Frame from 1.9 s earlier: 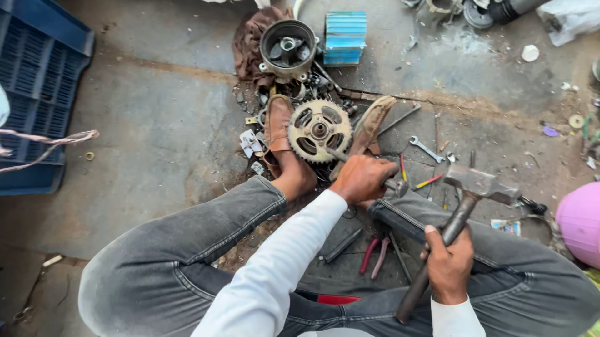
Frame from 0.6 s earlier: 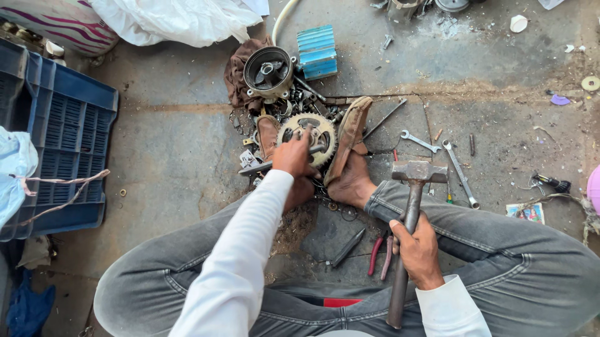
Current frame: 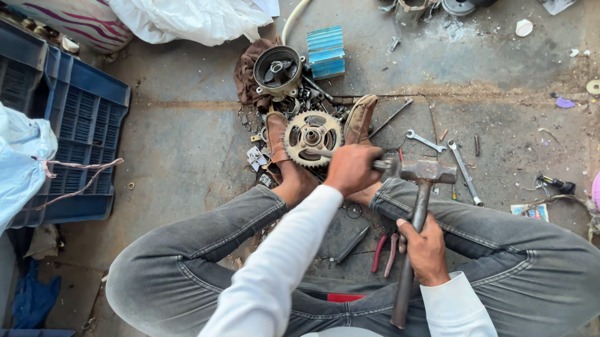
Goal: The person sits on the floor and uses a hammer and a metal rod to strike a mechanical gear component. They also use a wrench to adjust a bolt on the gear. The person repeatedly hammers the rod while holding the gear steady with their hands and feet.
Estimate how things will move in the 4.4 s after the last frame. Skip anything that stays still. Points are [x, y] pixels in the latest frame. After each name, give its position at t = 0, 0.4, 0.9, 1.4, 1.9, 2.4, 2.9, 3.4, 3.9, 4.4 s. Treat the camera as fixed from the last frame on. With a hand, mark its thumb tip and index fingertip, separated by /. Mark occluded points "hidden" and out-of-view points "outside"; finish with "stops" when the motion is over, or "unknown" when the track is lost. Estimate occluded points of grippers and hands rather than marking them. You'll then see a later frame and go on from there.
sledge hammer with metal handle: [416, 225] [421, 225] [418, 225] [421, 223] [412, 189] [539, 234] [458, 210] [428, 223] [450, 242] [448, 257]
steel chisel rod: [352, 159] [358, 151] [358, 143] [357, 141] [357, 143] [361, 141] [373, 158] [358, 197] [359, 243] [364, 254]
left hand: [383, 164]/[376, 162] [386, 153]/[382, 153] [386, 144]/[385, 141] [384, 138]/[382, 138] [382, 142]/[382, 137] [383, 140]/[382, 136] [394, 174]/[396, 163] [380, 208]/[380, 203] [379, 253]/[381, 244] [384, 260]/[389, 252]
right hand: [399, 222]/[407, 222] [403, 221]/[410, 224] [401, 223]/[406, 223] [402, 222]/[409, 223] [395, 189]/[410, 191] [422, 192]/[436, 192] [433, 210]/[447, 212] [404, 224]/[415, 223] [425, 240]/[437, 237] [427, 250]/[437, 247]

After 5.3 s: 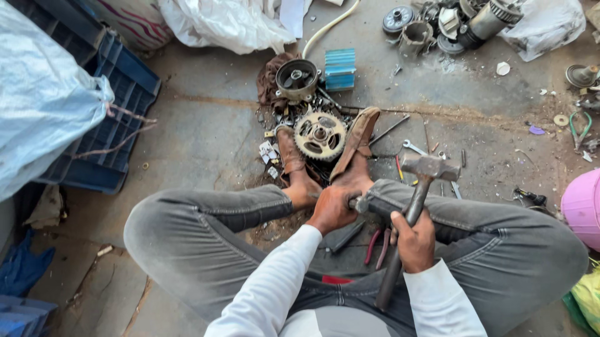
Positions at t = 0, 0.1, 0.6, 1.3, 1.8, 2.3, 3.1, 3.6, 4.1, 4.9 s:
sledge hammer with metal handle: [411, 217] [411, 215] [406, 209] [409, 205] [408, 202] [399, 176] [538, 209] [400, 194] [389, 202] [390, 198]
steel chisel rod: [342, 199] [344, 197] [348, 166] [360, 139] [359, 139] [362, 138] [356, 137] [347, 152] [294, 146] [324, 148]
left hand: [358, 206]/[357, 201] [358, 204]/[353, 201] [369, 176]/[369, 172] [378, 145]/[379, 140] [377, 144]/[377, 141] [378, 144]/[378, 139] [374, 141]/[372, 137] [362, 165]/[364, 159] [322, 160]/[318, 116] [348, 149]/[350, 138]
right hand: [394, 215]/[402, 214] [394, 213]/[402, 213] [390, 207]/[398, 205] [392, 205]/[400, 205] [391, 203]/[398, 203] [379, 178]/[391, 182] [388, 194]/[402, 196] [381, 197]/[393, 198] [374, 198]/[383, 199] [374, 196]/[381, 196]

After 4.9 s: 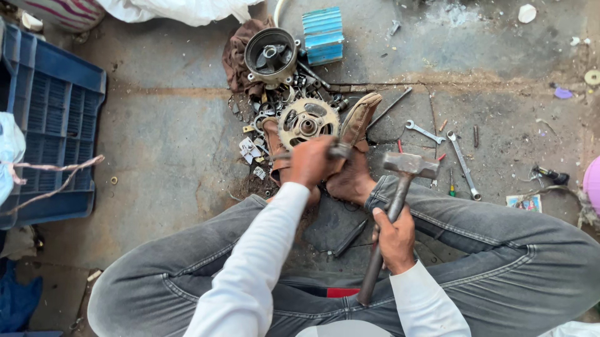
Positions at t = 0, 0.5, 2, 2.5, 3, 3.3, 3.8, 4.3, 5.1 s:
sledge hammer with metal handle: [394, 213] [399, 216] [396, 213] [397, 214] [405, 197] [511, 224] [405, 201] [422, 209] [526, 214]
steel chisel rod: [311, 154] [354, 143] [350, 142] [350, 140] [349, 141] [347, 142] [350, 148] [348, 147] [348, 140]
left hand: [340, 153]/[341, 138] [383, 147]/[378, 147] [378, 148]/[375, 147] [378, 144]/[376, 143] [371, 147]/[373, 143] [369, 148]/[369, 142] [368, 154]/[372, 146] [373, 155]/[373, 152] [374, 142]/[374, 137]
right hand: [376, 211]/[383, 209] [382, 211]/[391, 208] [380, 210]/[388, 205] [381, 211]/[390, 207] [387, 200]/[402, 199] [422, 213]/[436, 213] [387, 211]/[404, 202] [404, 209]/[417, 212] [486, 212]/[497, 217]

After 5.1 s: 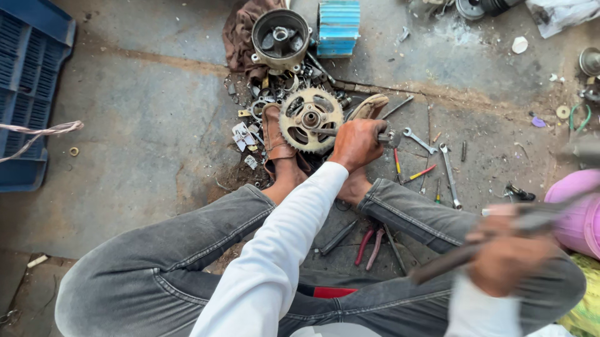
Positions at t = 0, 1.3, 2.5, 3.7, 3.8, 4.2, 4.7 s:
sledge hammer with metal handle: [525, 223] [486, 145] [473, 146] stops
steel chisel rod: [356, 134] [419, 153] [413, 151] stops
small open-ended wrench: [419, 141] [419, 141] [433, 143] [308, 158] [307, 157] [309, 151] [310, 150]
left hand: [381, 139]/[382, 134] [438, 179]/[446, 174] [305, 161]/[301, 100] [325, 106]/[319, 84] [325, 104]/[322, 83] [322, 97]/[322, 78] [320, 95]/[321, 75]
right hand: [483, 217]/[493, 222] [475, 148]/[497, 147] [427, 140]/[431, 143] [309, 146]/[304, 150] stops

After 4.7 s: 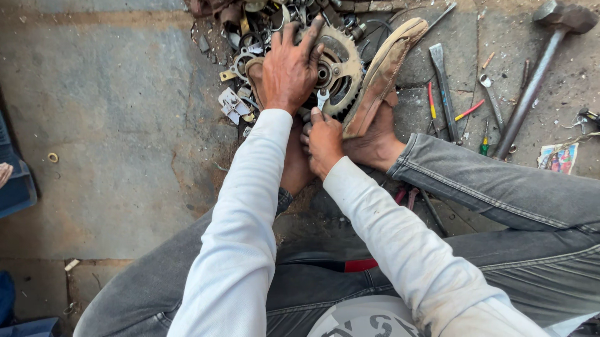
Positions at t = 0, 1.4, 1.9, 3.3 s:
small open-ended wrench: [318, 112] [338, 143] [308, 124] [311, 114]
left hand: [322, 45]/[319, 15] [316, 40]/[311, 34] [315, 48]/[304, 30] [307, 48]/[296, 28]
right hand: [314, 109]/[309, 120] [336, 143]/[332, 156] [309, 118]/[296, 121] [313, 109]/[302, 109]

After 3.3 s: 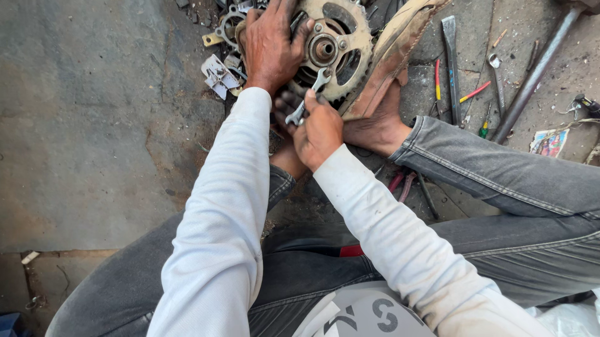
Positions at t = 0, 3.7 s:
small open-ended wrench: [307, 97] [318, 103]
left hand: [311, 20]/outside [289, 33]/[285, 38]
right hand: [312, 92]/[300, 91] [317, 103]/[307, 106]

